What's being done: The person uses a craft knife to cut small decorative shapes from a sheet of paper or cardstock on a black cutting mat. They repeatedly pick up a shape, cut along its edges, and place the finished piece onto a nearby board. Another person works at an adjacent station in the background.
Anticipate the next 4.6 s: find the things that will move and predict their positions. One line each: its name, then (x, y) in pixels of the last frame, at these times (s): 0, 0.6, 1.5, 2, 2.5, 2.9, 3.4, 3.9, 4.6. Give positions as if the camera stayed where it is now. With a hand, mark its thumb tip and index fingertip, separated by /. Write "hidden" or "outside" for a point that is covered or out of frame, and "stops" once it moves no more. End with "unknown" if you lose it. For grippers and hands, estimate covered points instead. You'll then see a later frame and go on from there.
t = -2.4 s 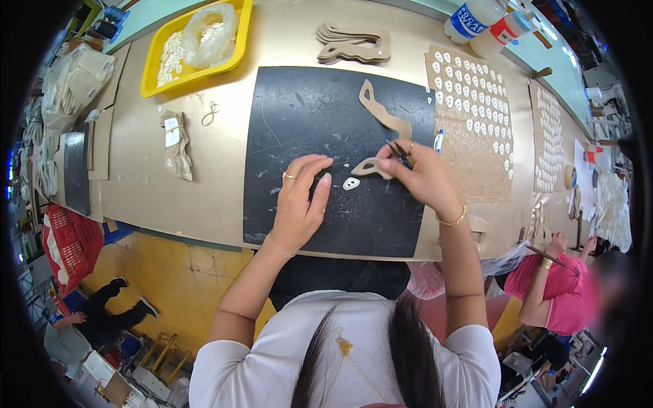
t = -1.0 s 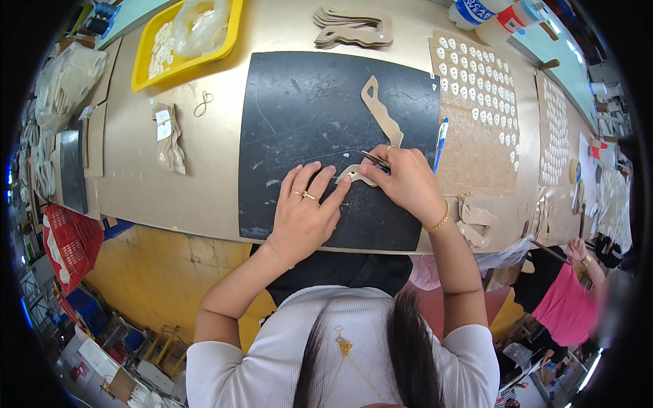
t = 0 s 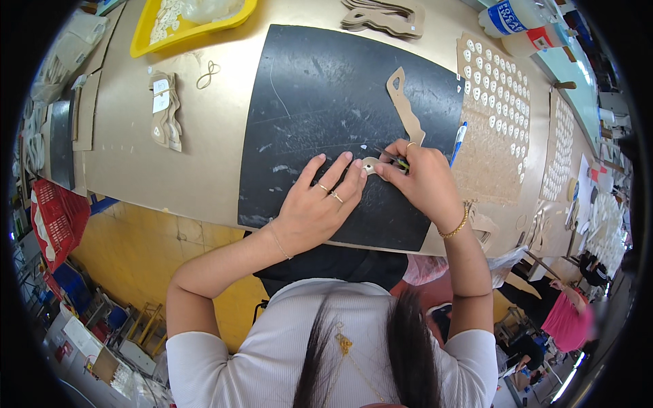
small thread snips: (396, 160) (393, 157) (389, 152) (392, 152) (385, 151) (413, 142) (432, 181) (421, 146) (433, 204)
tan wavy U-shaped cutout: (416, 136) (413, 127) (411, 117) (413, 120) (411, 119) (419, 116) (419, 156) (414, 128) (423, 190)
white perforated teardrop piece: (368, 167) (368, 167) (369, 166) (368, 168) (365, 167) (367, 164) (365, 164) (360, 161) (367, 201)
left hand: (348, 198)/(358, 175) (347, 199)/(364, 173) (347, 197)/(364, 173) (349, 199)/(364, 175) (343, 196)/(364, 174) (344, 198)/(364, 173) (355, 191)/(370, 168) (331, 199)/(357, 182) (347, 215)/(376, 206)
right hand: (377, 168)/(389, 158) (380, 166)/(390, 160) (376, 160)/(390, 148) (374, 161)/(392, 151) (366, 162)/(390, 148) (390, 146)/(402, 137) (419, 175)/(427, 166) (411, 142)/(422, 136) (423, 198)/(429, 185)

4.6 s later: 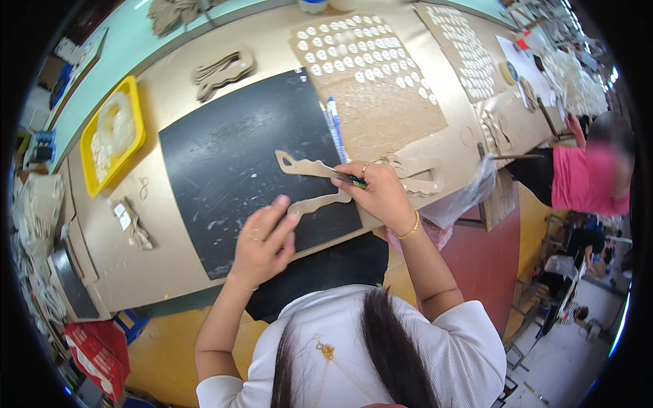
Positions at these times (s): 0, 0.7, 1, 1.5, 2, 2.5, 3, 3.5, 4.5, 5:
small thread snips: (352, 181) (462, 160) (443, 108) (436, 100) (432, 100) (439, 103) (435, 101) (279, 187) (250, 105) (240, 72)
tan wavy U-shaped cutout: (337, 175) (438, 172) stops
tan wavy U-shaped cutout: hidden hidden hidden hidden hidden hidden hidden hidden (214, 71) (238, 54)
white perforated teardrop piece: (295, 213) (404, 185) stops
white perforated teardrop piece: (433, 99) (433, 99) (433, 99) (433, 102) (432, 101) (433, 100) (426, 93) (273, 184) stops
left hand: (287, 233)/(294, 212) (288, 217)/(294, 194) (354, 204)/(363, 185) (361, 202)/(364, 185) (362, 203)/(364, 187) (361, 201)/(364, 187) (364, 203)/(368, 183) (272, 194)/(259, 180) (238, 159)/(231, 149) (264, 188)/(258, 179)
right hand: (338, 182)/(339, 168) (450, 154)/(458, 152) (448, 114)/(448, 109) (444, 98)/(443, 101) (441, 98)/(440, 101) (440, 110)/(441, 105) (432, 110)/(430, 104) (291, 189)/(293, 188) (224, 77)/(228, 73) (236, 78)/(239, 73)

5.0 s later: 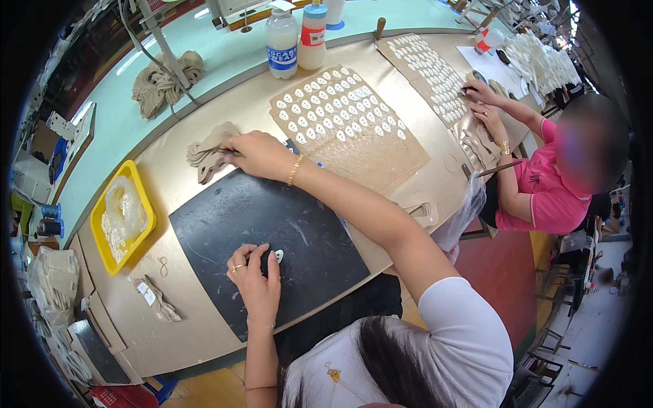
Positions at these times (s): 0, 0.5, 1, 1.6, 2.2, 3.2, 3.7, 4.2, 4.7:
small thread snips: (229, 152) (326, 205) (324, 221) (292, 241) (296, 242) (303, 234) (301, 232) (294, 232) (291, 232)
tan wavy U-shaped cutout: (223, 136) (317, 189) (323, 198) (285, 216) (284, 221) (287, 215) (285, 214) stops
white perforated teardrop piece: (279, 256) (279, 256) hidden hidden (285, 258) (289, 251) stops
left hand: (273, 256)/(266, 248) (275, 255)/(268, 249) (277, 252)/(275, 247) (273, 280)/(269, 267) (286, 287)/(280, 266) (286, 278)/(280, 263) (287, 280)/(283, 260) (287, 278)/(279, 256) (284, 280)/(276, 260)
right hand: (226, 160)/(228, 152) (310, 215)/(311, 208) (309, 228)/(311, 223) (279, 251)/(289, 245) (283, 251)/(292, 245) (291, 243)/(302, 234) (288, 245)/(301, 237) (285, 247)/(299, 236) (280, 248)/(296, 231)

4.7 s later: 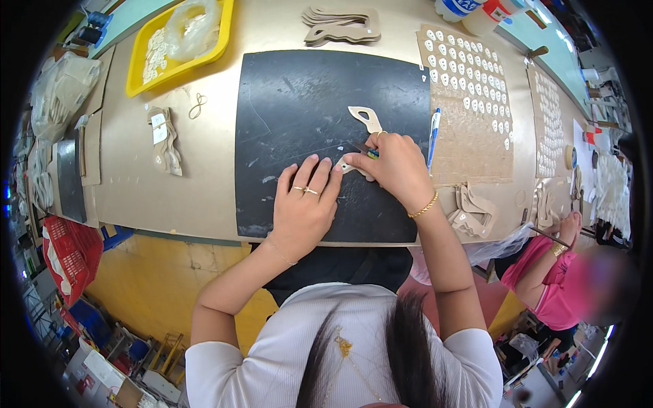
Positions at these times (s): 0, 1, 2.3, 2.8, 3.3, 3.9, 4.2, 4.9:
small thread snips: (366, 151) (403, 154) (490, 219) (508, 148) (502, 142) (504, 140) (488, 153) (358, 177)
tan wavy U-shaped cutout: (375, 129) (392, 144) (490, 218) stops
white perforated teardrop piece: (346, 166) (347, 164) (461, 211) stops
white perforated teardrop piece: (507, 144) (507, 144) (507, 144) (507, 144) (503, 141) (502, 137) (484, 147) (354, 169)
left hand: (327, 194)/(336, 169) (327, 191)/(345, 167) (323, 196)/(332, 170) (407, 216)/(425, 201) (415, 218)/(424, 201) (414, 216)/(424, 201) (417, 220)/(429, 205) (343, 174)/(340, 154)
right hand: (346, 159)/(370, 153) (386, 159)/(398, 140) (484, 210)/(490, 213) (510, 156)/(510, 157) (512, 144)/(509, 145) (504, 147)/(504, 144) (487, 160)/(485, 157) (359, 185)/(368, 177)

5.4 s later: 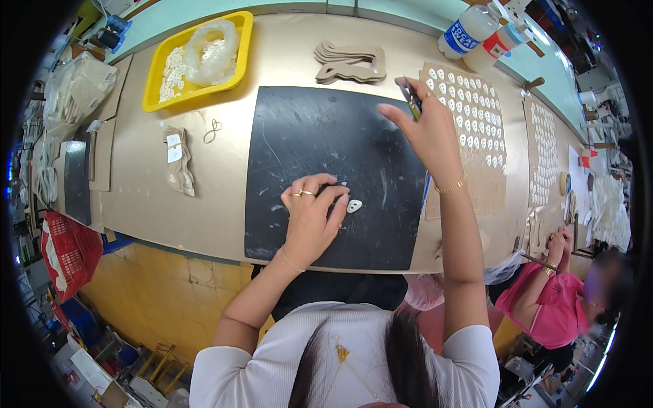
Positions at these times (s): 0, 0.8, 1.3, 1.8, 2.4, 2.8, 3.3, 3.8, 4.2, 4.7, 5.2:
small thread snips: (411, 99) hidden hidden (359, 70) (400, 111) (384, 192) (381, 199) (381, 197) (378, 196) (385, 194) (376, 190)
tan wavy U-shaped cutout: (377, 62) (375, 54) (378, 55) (373, 52) (385, 101) (396, 166) (400, 173) (401, 172) (399, 173) (399, 169) (394, 162)
left hand: (344, 202)/(344, 192) (350, 201)/(350, 194) (350, 199)/(349, 193) (350, 200)/(349, 194) (333, 213)/(335, 199) (331, 230)/(336, 217) (334, 236)/(347, 216) (335, 236)/(348, 216) (334, 234)/(350, 214) (345, 234)/(349, 216) (344, 235)/(351, 215)
right hand: (391, 101)/(400, 92) (358, 74)/(357, 71) (358, 75)/(353, 67) (351, 71)/(345, 62) (382, 121)/(381, 116) (366, 201)/(371, 197) (366, 204)/(374, 199) (366, 202)/(374, 198) (365, 205)/(373, 198) (367, 201)/(375, 196) (370, 197)/(375, 190)

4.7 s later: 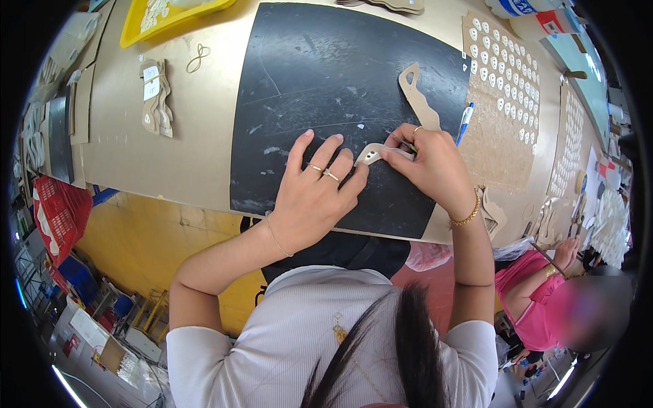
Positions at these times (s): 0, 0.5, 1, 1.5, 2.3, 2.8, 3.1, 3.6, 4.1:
small thread snips: (405, 147) (395, 139) (386, 133) (384, 134) (386, 132) (386, 130) (382, 129) (393, 131) (390, 136)
tan wavy U-shaped cutout: (431, 120) (427, 111) (423, 105) (420, 103) (419, 104) (418, 104) (419, 106) (417, 102) (417, 107)
right hand: (383, 152)/(393, 146) (386, 148)/(393, 140) (383, 145)/(395, 138) (386, 145)/(391, 136) (373, 145)/(394, 140) (367, 147)/(394, 138) (364, 152)/(391, 136) (374, 149)/(393, 132) (374, 154)/(390, 130)

